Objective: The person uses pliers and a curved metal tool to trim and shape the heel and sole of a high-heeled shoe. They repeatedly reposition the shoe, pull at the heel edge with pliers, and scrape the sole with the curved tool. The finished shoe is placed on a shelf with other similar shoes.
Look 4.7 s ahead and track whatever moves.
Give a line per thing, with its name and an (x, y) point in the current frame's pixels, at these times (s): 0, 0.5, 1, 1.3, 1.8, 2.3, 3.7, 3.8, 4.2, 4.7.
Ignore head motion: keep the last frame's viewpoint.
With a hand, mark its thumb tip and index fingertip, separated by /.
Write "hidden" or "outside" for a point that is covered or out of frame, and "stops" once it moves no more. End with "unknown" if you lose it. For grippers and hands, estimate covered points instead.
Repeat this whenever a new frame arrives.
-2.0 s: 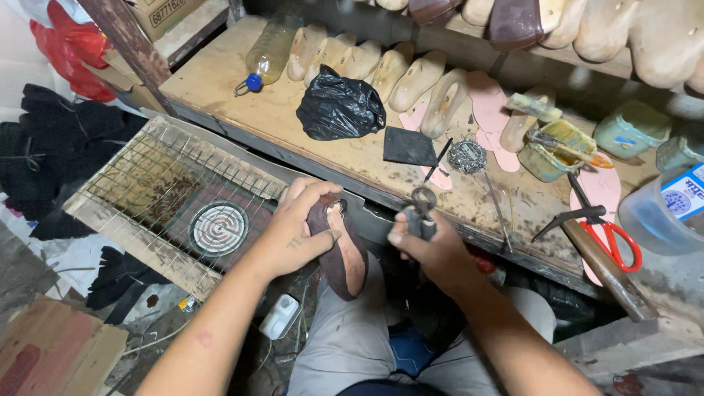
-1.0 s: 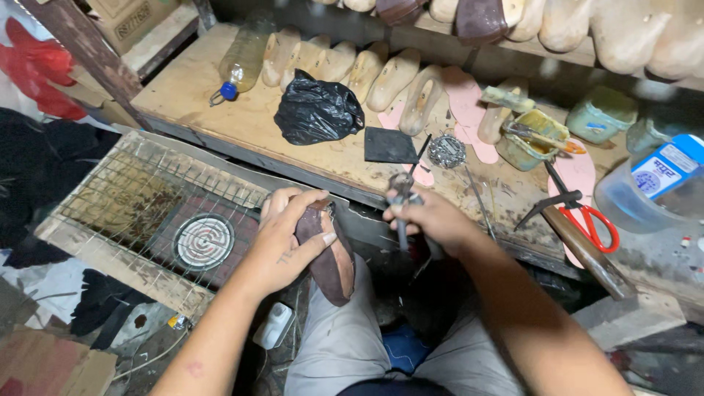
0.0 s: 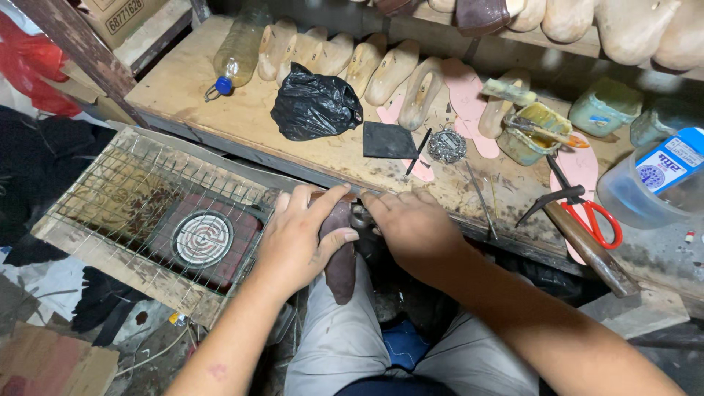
brown shoe on a wooden last: (339, 249) (338, 253) (346, 257) (345, 266) (347, 272) (345, 272) (340, 280) (337, 280) (330, 277) (342, 281)
grey-handled pincer pliers: (368, 218) (365, 221) (370, 222) (365, 243) (365, 234) (363, 230) (355, 260) (350, 262) (358, 305) (367, 268)
left hand: (356, 239)/(346, 187) (347, 235)/(347, 196) (345, 235)/(350, 201) (344, 236)/(354, 206) (345, 251)/(345, 214) (342, 251)/(345, 216) (330, 258)/(343, 232) (329, 256)/(340, 232) (318, 253)/(329, 232) (334, 260)/(346, 244)
right hand: (384, 224)/(366, 192) (383, 232)/(383, 227) (386, 234)/(380, 215) (386, 253)/(385, 247) (388, 253)/(372, 223) (393, 244)/(377, 215) (383, 291)/(378, 273) (374, 294)/(369, 278) (375, 324)/(347, 301) (383, 294)/(380, 270)

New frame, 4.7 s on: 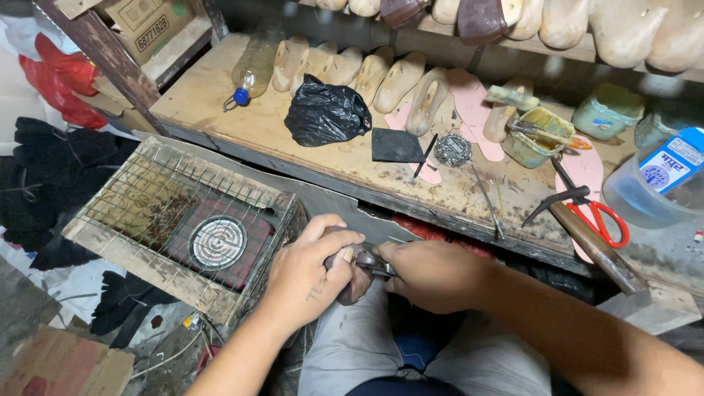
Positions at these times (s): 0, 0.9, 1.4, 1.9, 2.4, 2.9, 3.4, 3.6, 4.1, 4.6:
brown shoe on a wooden last: (353, 275) (353, 277) (340, 278) (332, 272) (338, 280) (351, 280) (336, 282) stops
grey-handled pincer pliers: (377, 265) (375, 259) (350, 269) (358, 312) (365, 278) (374, 279) (351, 290) (360, 276) (365, 251) (356, 255)
left hand: (345, 255)/(357, 241) (346, 256)/(357, 238) (327, 258)/(339, 241) (314, 250)/(329, 234) (337, 259)/(347, 245) (344, 264)/(356, 252) (328, 264)/(334, 250) (318, 249)/(324, 237) (326, 256)/(336, 240) (327, 255)/(332, 238)
right hand: (393, 289)/(389, 267) (394, 282)/(395, 265) (370, 290)/(369, 281) (349, 303)/(335, 291) (364, 303)/(364, 290) (378, 303)/(388, 285) (351, 310)/(356, 292) (351, 288)/(346, 277) (347, 261)/(353, 239) (343, 264)/(351, 242)

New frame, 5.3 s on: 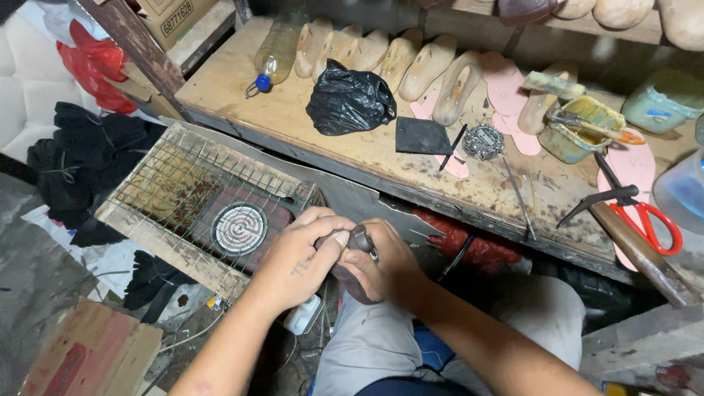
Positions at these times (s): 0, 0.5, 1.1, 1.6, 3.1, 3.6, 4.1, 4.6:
brown shoe on a wooden last: (352, 271) (357, 267) (354, 266) (377, 264) (436, 275) (455, 276) (439, 275) (440, 276)
grey-handled pincer pliers: (365, 243) (372, 233) (373, 232) (480, 184) (489, 199) stops
curved-head hammer with wooden handle: (635, 244) (635, 244) (635, 244) (635, 244) (461, 300) (439, 306) (462, 278) (443, 278)
left hand: (335, 240)/(349, 226) (337, 240)/(355, 228) (344, 257)/(349, 226) (347, 283)/(345, 234) (414, 294)/(409, 252) (418, 280)/(411, 248) (417, 282)/(411, 250) (415, 284)/(412, 254)
right hand: (350, 254)/(356, 233) (352, 247)/(359, 226) (364, 240)/(365, 232) (468, 198)/(480, 166) (461, 302)/(456, 269) (436, 306)/(436, 276) (465, 286)/(471, 247) (450, 290)/(449, 251)

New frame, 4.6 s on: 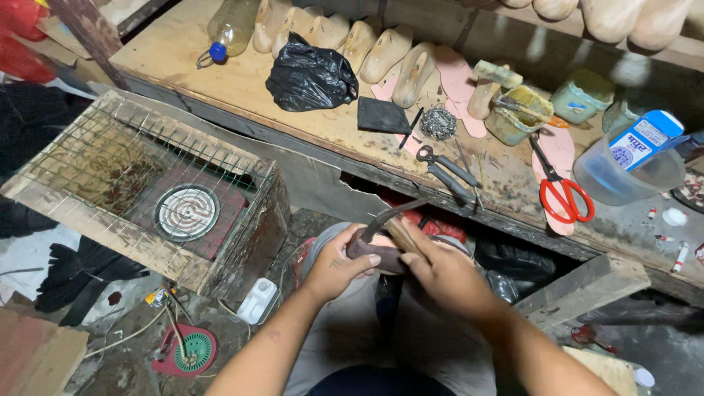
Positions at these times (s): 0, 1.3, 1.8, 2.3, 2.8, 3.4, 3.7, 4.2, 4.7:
brown shoe on a wooden last: (398, 251) (396, 251) (333, 235) (342, 236) (358, 245) (360, 238) (338, 238) (341, 295) (310, 250)
curved-head hammer with wooden handle: (407, 240) (424, 255) (438, 241) (455, 249) (442, 231) (435, 214) (403, 218) (382, 224) (353, 242)
left hand: (375, 259)/(371, 232) (365, 263)/(359, 229) (342, 243)/(323, 186) (349, 258)/(338, 200) (364, 274)/(350, 199) (351, 263)/(360, 202) (323, 248)/(326, 198) (321, 224)/(358, 224) (236, 218)/(259, 220)
right hand: (410, 260)/(408, 224) (421, 280)/(430, 239) (435, 254)/(433, 219) (445, 274)/(445, 235) (448, 264)/(442, 212) (409, 239)/(406, 206) (369, 238)/(379, 222) (356, 236)/(350, 227) (353, 257)/(352, 228)

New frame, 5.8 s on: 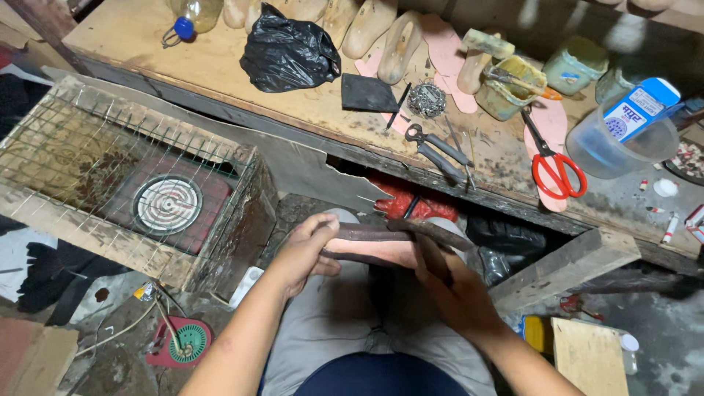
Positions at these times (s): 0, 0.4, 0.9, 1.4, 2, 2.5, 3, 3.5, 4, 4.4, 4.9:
brown shoe on a wooden last: (380, 247) (386, 244) (380, 250) (375, 240) (353, 174) (349, 67) stops
curved-head hammer with wooden handle: (433, 259) (390, 259) (511, 183) (513, 177) (525, 189) stops
left hand: (330, 224)/(338, 221) (337, 221)/(337, 216) (333, 247)/(329, 223) (360, 255)/(367, 208) (337, 215)/(326, 194) (295, 233)/(287, 218) (301, 226)/(292, 217) (319, 227)/(308, 220) (316, 209)/(294, 203) (308, 209)/(293, 209) (309, 211)/(294, 208)
right hand: (420, 270)/(419, 253) (384, 278)/(392, 254) (508, 201)/(522, 183) (508, 202)/(526, 178) (370, 218)/(359, 197) (340, 87)/(372, 59) (415, 206)/(414, 201) (411, 258)/(415, 253) (416, 262)/(421, 249) stops

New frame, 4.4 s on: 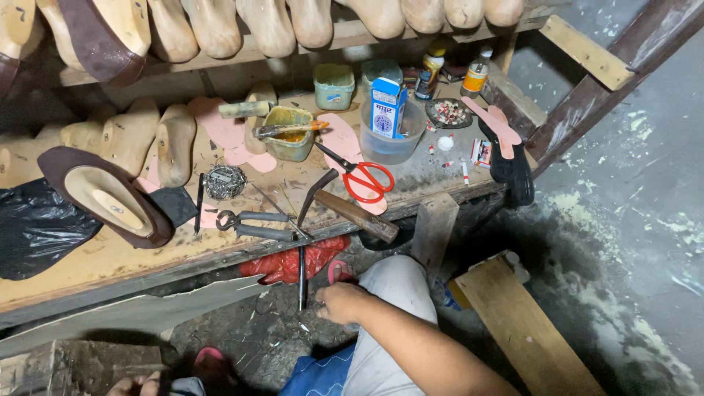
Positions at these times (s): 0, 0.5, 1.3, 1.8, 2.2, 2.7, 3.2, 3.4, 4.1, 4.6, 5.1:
brown shoe on a wooden last: (106, 198) (106, 198) (106, 198) (100, 206) (54, 235) (120, 214) (124, 212) (120, 210) (117, 217) (119, 209) (105, 212)
left hand: (173, 345)/(160, 354) (175, 346)/(160, 351) (171, 305)/(137, 286) (142, 199)/(64, 206) (72, 228)/(19, 201) (139, 210)/(88, 177) (155, 223)/(101, 217) (159, 228)/(107, 224) (157, 240)/(107, 236) (161, 231)/(115, 228) (147, 222)/(98, 221)
right hand: (319, 316)/(318, 299) (320, 318)/(318, 302) (331, 220)/(326, 196) (337, 219)/(324, 201) (409, 178)/(407, 174) (352, 240)/(350, 223) (355, 227)/(351, 209) (358, 225)/(360, 209) (363, 228)/(365, 211) (341, 213)/(340, 193) (314, 208)/(311, 189)

